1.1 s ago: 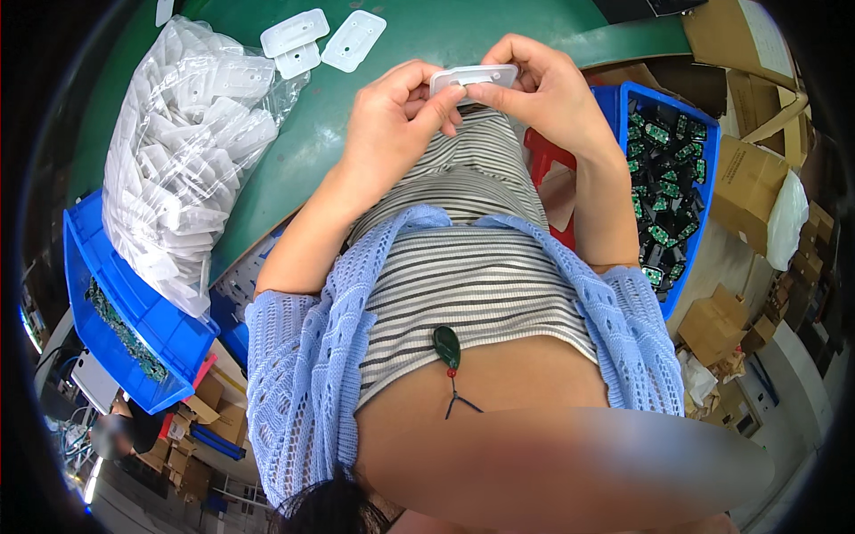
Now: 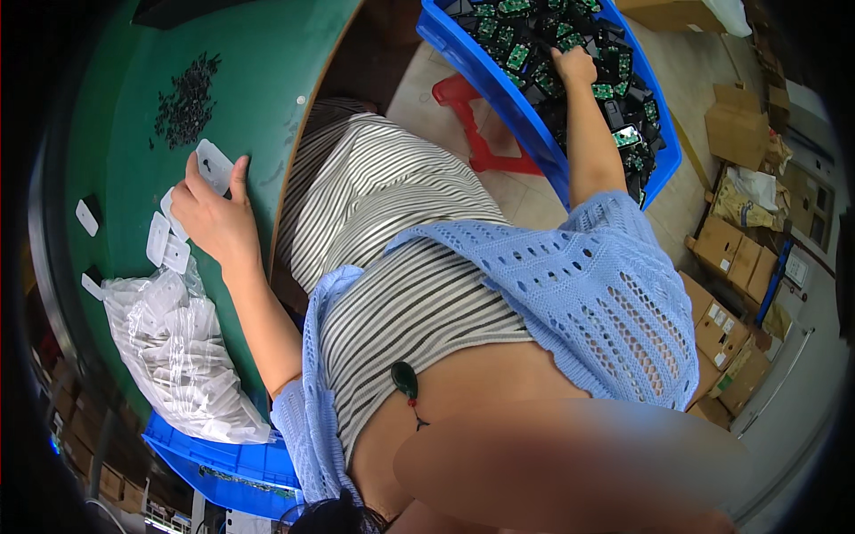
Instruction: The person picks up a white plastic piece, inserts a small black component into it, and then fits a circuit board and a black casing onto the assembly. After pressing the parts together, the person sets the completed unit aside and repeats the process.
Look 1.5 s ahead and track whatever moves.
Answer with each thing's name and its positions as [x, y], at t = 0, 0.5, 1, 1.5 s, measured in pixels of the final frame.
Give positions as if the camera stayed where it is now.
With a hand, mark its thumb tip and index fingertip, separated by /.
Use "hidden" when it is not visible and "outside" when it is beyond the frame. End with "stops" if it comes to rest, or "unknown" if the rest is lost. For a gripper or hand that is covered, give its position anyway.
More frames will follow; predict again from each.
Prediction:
white plastic plate with black insert: [214, 166] [212, 163] [228, 156] [235, 154]
black casing with circuit board: hidden hidden [564, 42] [246, 123]
left hand: [240, 156]/[193, 153] [231, 169]/[196, 160] [234, 174]/[209, 157] [225, 175]/[197, 152]
right hand: [553, 48]/[575, 52] [552, 47]/[575, 44] [558, 37]/[572, 39] [274, 115]/[243, 98]

